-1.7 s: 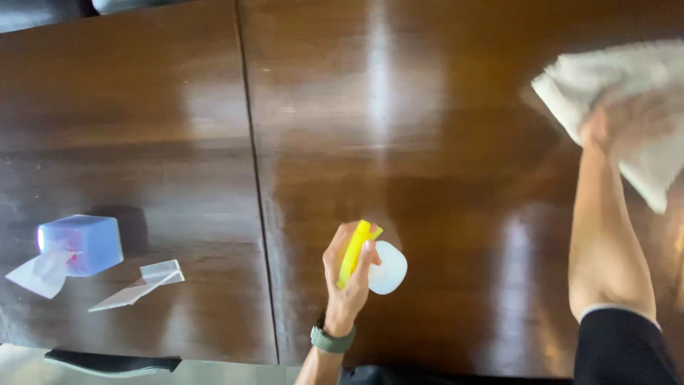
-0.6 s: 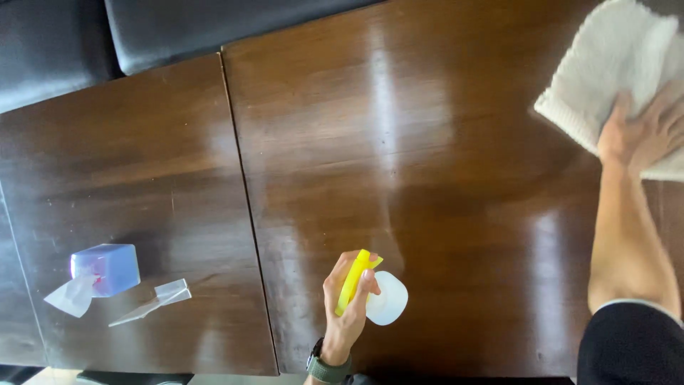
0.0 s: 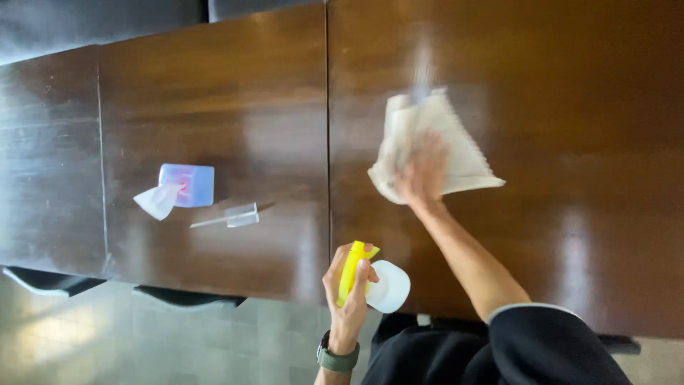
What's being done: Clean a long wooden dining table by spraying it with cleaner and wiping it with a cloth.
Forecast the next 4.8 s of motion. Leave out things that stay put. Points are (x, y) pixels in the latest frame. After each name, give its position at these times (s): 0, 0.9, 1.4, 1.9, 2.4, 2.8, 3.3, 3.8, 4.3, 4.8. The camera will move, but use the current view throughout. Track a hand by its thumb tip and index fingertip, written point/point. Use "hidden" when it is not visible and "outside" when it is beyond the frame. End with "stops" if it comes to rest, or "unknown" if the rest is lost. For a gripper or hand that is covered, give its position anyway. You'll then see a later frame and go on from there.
white spray bottle with yellow trigger: (374, 281) (431, 325) (429, 348) (482, 353) (382, 361) (263, 357) (309, 306) (369, 293) (421, 283) (401, 275)
white cleaning cloth: (431, 150) (635, 230) (401, 256) (634, 261) (415, 254) (306, 327) (296, 302) (349, 280) (405, 262) (382, 260)
clear table number 15 sign: (230, 218) (230, 218) (230, 218) (230, 218) (230, 218) (230, 218) (230, 218) (251, 203) (362, 139) (342, 143)
left hand: (366, 257)/(373, 249) (422, 296)/(428, 286) (412, 320)/(418, 307) (476, 320)/(479, 310) (364, 331)/(372, 319) (269, 346)/(259, 334) (291, 322)/(260, 285) (270, 210)/(257, 199) (361, 165)/(367, 141) (347, 167)/(344, 135)
right hand: (393, 164)/(414, 137) (597, 230)/(645, 218) (393, 293)/(383, 264) (602, 275)/(649, 245) (407, 261)/(405, 255) (306, 349)/(296, 306) (304, 311)/(299, 300) (360, 298)/(356, 285) (411, 286)/(409, 271) (392, 278)/(388, 267)

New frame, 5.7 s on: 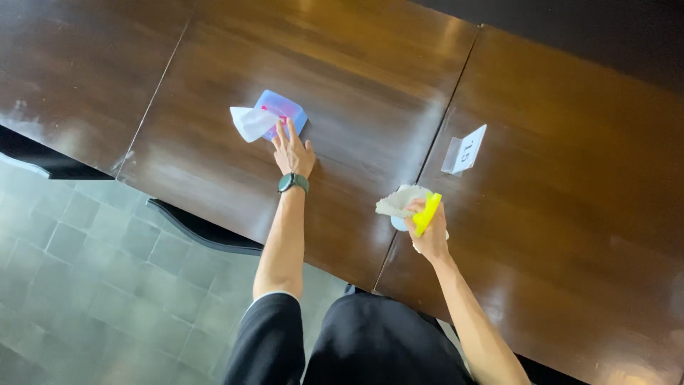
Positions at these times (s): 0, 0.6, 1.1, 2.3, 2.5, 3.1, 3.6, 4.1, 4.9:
white spray bottle with yellow trigger: (419, 217) (456, 250) (529, 284) (511, 267) (469, 285) (278, 336) (251, 363) (305, 368) (455, 346)
white cleaning cloth: (402, 202) (437, 232) (515, 261) (490, 275) (437, 277) (309, 359) outside (431, 293) (598, 367)
blue plastic tissue box: (280, 117) (354, 179) (467, 190) (517, 163) stops
left hand: (308, 145)/(286, 119) (373, 201)/(365, 182) (461, 209)/(477, 191) (524, 324)/(539, 279) (473, 316)/(470, 281) (287, 337)/(266, 319) (259, 351)/(240, 338) (282, 325)/(296, 322) (485, 296)/(468, 311)
right hand: (406, 221)/(406, 212) (440, 253)/(439, 246) (512, 282)/(514, 272) (494, 269)/(497, 254) (444, 288)/(448, 262) (274, 351)/(264, 327) (268, 381)/(237, 358) (435, 277)/(432, 261) (616, 367)/(607, 349)

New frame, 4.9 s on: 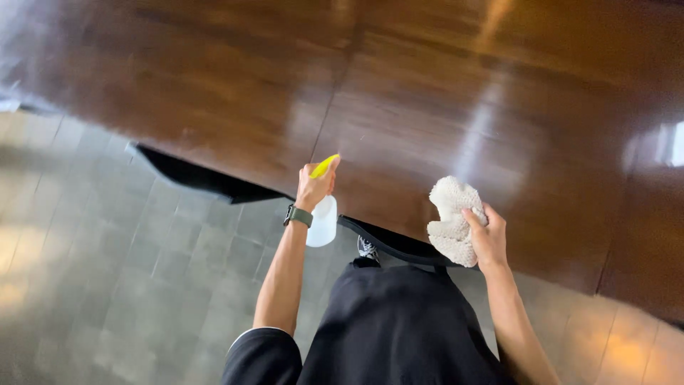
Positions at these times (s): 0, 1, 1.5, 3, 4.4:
white spray bottle with yellow trigger: (322, 207) (415, 214) (403, 209) (414, 201) (399, 130)
white cleaning cloth: (455, 219) (555, 265) (592, 227) (521, 182) (532, 106)
left hand: (338, 159)/(335, 180) (459, 196)/(445, 201) (445, 187)/(427, 198) (434, 173)/(430, 178) (400, 113)/(397, 114)
right hand: (464, 212)/(466, 204) (577, 265)/(578, 260) (628, 232)/(622, 220) (581, 208)/(582, 193) (499, 83)/(534, 81)

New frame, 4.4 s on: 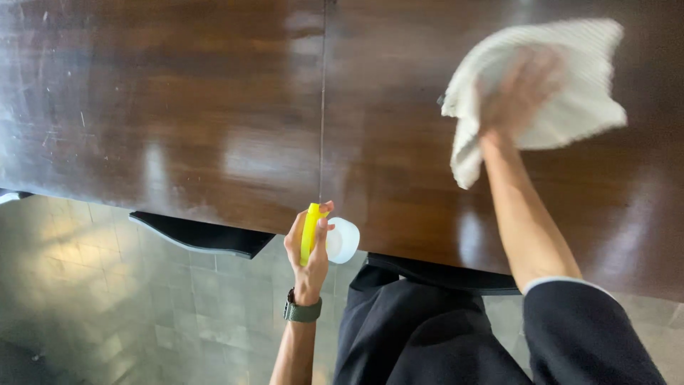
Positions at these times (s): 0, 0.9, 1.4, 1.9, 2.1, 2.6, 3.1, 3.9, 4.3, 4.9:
white spray bottle with yellow trigger: (330, 237) (351, 237) (365, 229) (346, 235) (339, 238) (339, 245) (357, 242) (289, 252) (299, 241) (339, 236)
white cleaning cloth: (532, 91) (482, 133) (619, 231) (470, 123) (403, 123) (429, 206) (597, 231) (338, 189) (341, 148) (538, 182)
left hand: (322, 218)/(326, 206) (338, 213)/(344, 205) (357, 204)/(364, 195) (336, 214)/(341, 204) (326, 217)/(331, 208) (326, 219)/(332, 210) (350, 218)/(355, 208) (277, 231)/(286, 220) (286, 222)/(294, 213) (333, 212)/(340, 201)
right hand: (473, 72)/(529, 46) (467, 144)/(483, 109) (570, 214)/(625, 225) (411, 120)/(456, 96) (354, 146)/(374, 112) (418, 231)/(418, 197) (555, 240)/(603, 225) (320, 227)/(310, 195) (332, 167)/(325, 135) (518, 189)/(560, 159)

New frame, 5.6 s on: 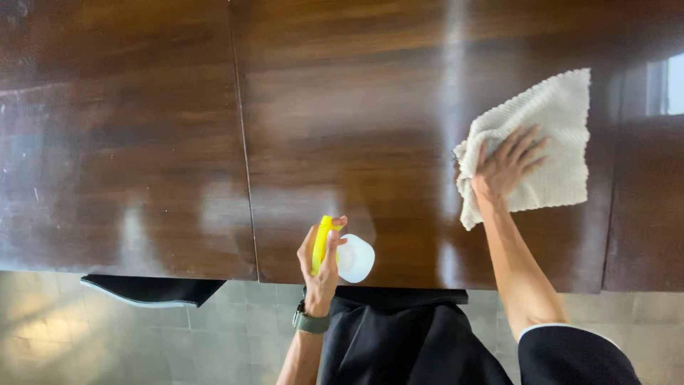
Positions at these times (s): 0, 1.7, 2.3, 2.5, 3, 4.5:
white spray bottle with yellow trigger: (343, 253) (314, 184) (324, 193) (336, 199) (334, 196) (369, 213)
white cleaning cloth: (528, 147) (559, 86) (318, 132) (452, 100) (548, 132) (542, 172)
left hand: (333, 230)/(339, 220) (300, 172)/(313, 170) (301, 179)/(312, 174) (317, 182)/(328, 181) (319, 183)/(328, 177) (355, 191)/(363, 189)
right hand: (485, 140)/(525, 127) (542, 48)/(564, 29) (323, 160)/(311, 141) (449, 108)/(449, 90) (517, 119)/(553, 119) (516, 179)/(547, 169)

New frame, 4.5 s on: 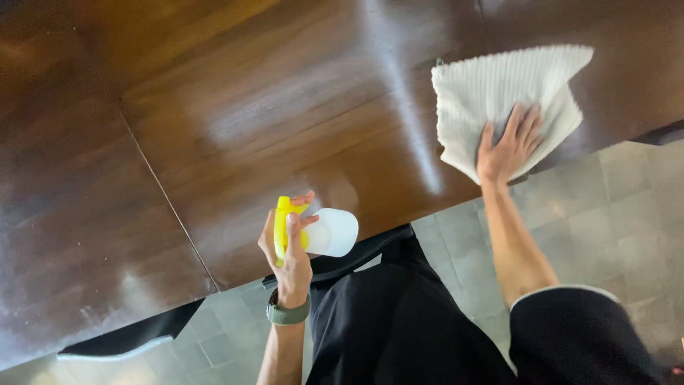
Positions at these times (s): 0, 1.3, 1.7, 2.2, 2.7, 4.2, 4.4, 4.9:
white spray bottle with yellow trigger: (317, 231) (301, 262) (282, 254) (258, 241) (248, 216) (291, 238) (285, 247) (256, 284)
white cleaning cloth: (508, 107) (421, 141) (501, 112) (224, 77) outside (497, 86) (489, 107) (233, 172)
left hand: (289, 213)/(303, 202) (281, 237)/(292, 225) (262, 229)/(272, 217) (230, 228)/(244, 217) (222, 202)/(239, 194) (276, 213)/(286, 201) (273, 222)/(281, 210) (238, 263)/(248, 250)
right hand: (481, 124)/(512, 102) (421, 178)/(430, 133) (475, 83)/(525, 88) (210, 126)/(195, 86) (171, 18)/outside (467, 110)/(502, 80) (446, 124)/(481, 97) (254, 224)/(228, 186)

